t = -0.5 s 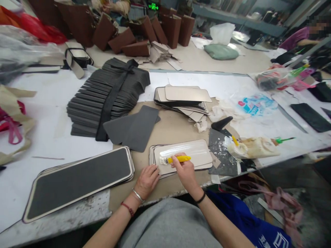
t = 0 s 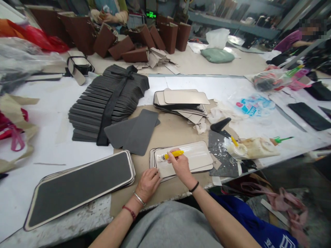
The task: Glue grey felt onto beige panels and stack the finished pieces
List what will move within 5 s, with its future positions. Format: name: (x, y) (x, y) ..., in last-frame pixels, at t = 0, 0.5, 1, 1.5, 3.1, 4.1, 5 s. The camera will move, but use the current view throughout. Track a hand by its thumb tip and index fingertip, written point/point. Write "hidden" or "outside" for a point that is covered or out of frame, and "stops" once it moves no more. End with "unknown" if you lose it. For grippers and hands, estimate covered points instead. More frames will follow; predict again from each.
yellow-handled glue brush: (172, 155) (178, 167) (219, 161) (182, 169) hidden (189, 147) (179, 147)
grey felt sheet: (141, 132) (141, 132) (141, 132) (141, 132) hidden (194, 166) (186, 158)
left hand: (159, 178)/(161, 175) (159, 178)/(161, 175) (160, 178)/(162, 175) (159, 178)/(160, 176) (157, 176)/(160, 173) (159, 177)/(160, 175) (160, 176)/(164, 169)
right hand: (171, 152)/(171, 154) (181, 163)/(180, 164) (215, 161)/(215, 162) (179, 166)/(179, 167) unknown

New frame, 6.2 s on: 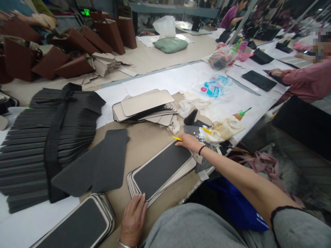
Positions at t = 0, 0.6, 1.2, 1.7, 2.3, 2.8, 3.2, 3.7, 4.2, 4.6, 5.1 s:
yellow-handled glue brush: (179, 139) (189, 141) (190, 147) (188, 162) (187, 161) (187, 161) (191, 161) (159, 175) (116, 200) (97, 213) (90, 216)
grey felt sheet: (163, 169) (163, 167) (164, 170) (157, 182) (158, 180) (159, 179) (155, 181) (108, 213) outside outside outside
beige rounded panel: (163, 169) (163, 167) (163, 171) (155, 183) (156, 181) (158, 180) (154, 182) (100, 223) outside outside outside
left hand: (143, 205)/(145, 195) (144, 204)/(146, 193) (139, 205)/(140, 196) (126, 198)/(129, 197) (127, 197)/(131, 198) (123, 198)/(129, 197) (122, 199)/(124, 195) outside outside outside outside
right hand: (176, 144)/(180, 141) (184, 143)/(188, 144) (185, 151)/(191, 155) (181, 164)/(185, 167) (181, 163)/(185, 167) (180, 164)/(186, 167) (183, 163)/(188, 166) (146, 180)/(158, 179) (99, 212)/(117, 204) (79, 229)/(101, 219) (71, 234)/(90, 226)

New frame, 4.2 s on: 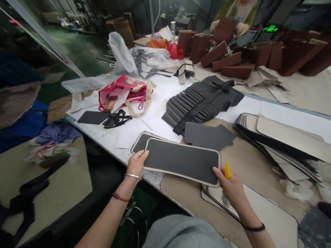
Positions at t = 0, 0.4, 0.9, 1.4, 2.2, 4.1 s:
yellow-handled glue brush: (227, 176) (211, 166) (205, 163) (198, 162) (196, 160) outside
grey felt sheet: (181, 161) (170, 155) (167, 152) (161, 149) (162, 149) hidden
beige rounded panel: (181, 161) (170, 155) (167, 152) (161, 149) (162, 149) hidden
left hand: (151, 151)/(150, 151) (144, 144)/(143, 145) (141, 140)/(141, 142) (141, 139)/(140, 139) (139, 137)/(139, 139) (204, 191)/(208, 188)
right hand: (214, 168)/(219, 177) (199, 162)/(204, 171) (193, 158)/(195, 165) (189, 159)/(190, 166) (186, 161)/(193, 167) outside

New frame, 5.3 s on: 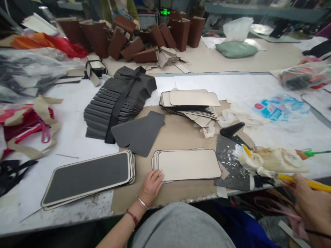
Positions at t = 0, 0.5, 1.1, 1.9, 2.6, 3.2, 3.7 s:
yellow-handled glue brush: (300, 182) (176, 162) (235, 164) (176, 178) (224, 180) (213, 156) (176, 165)
right hand: (286, 172)/(288, 181) (173, 159)/(174, 160) (229, 161)/(228, 163) (176, 175)/(175, 177) (218, 174)/(219, 175) (211, 153)/(209, 154) (179, 163)/(178, 164)

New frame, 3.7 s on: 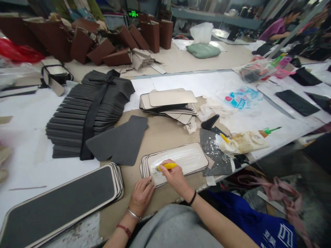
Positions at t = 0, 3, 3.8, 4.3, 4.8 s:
yellow-handled glue brush: (165, 167) (218, 177) (212, 157) (208, 139) (205, 149)
grey felt sheet: (129, 140) (175, 182) (177, 173) (179, 182) (179, 182)
left hand: (153, 187)/(155, 183) (153, 192)/(149, 188) (153, 186)/(150, 187) (154, 188)/(155, 179) (156, 190)/(158, 183)
right hand: (168, 163)/(167, 165) (208, 180)/(203, 179) (206, 155)/(209, 161) (203, 134)/(201, 141) (197, 150)/(196, 156)

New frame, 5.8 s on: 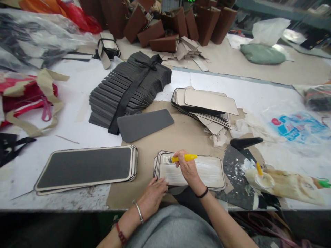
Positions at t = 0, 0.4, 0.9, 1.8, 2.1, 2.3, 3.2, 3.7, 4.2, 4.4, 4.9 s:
yellow-handled glue brush: (181, 158) (186, 168) (234, 195) (229, 171) (230, 170) (227, 166) (223, 165) (223, 166) (224, 165) (225, 166) (226, 170)
grey felt sheet: (189, 198) (189, 198) (189, 198) (190, 176) (188, 174) stops
left hand: (162, 193)/(169, 193) (163, 195)/(171, 192) (174, 205)/(184, 200) (171, 175)/(163, 178) (170, 175)/(161, 179) (169, 175)/(160, 181) (164, 172)/(160, 179) (163, 175)/(159, 181) (166, 174)/(159, 173) (166, 173)/(158, 172) (164, 168)/(158, 172)
right hand: (179, 152)/(174, 158) (180, 162)/(178, 169) (226, 187)/(217, 182) (221, 171)/(226, 175) (221, 170)/(224, 173) (220, 167)/(223, 170) (217, 165)/(219, 169) (216, 165)/(219, 169) (217, 166)/(222, 169) (217, 165)/(221, 169) (219, 173)/(225, 178)

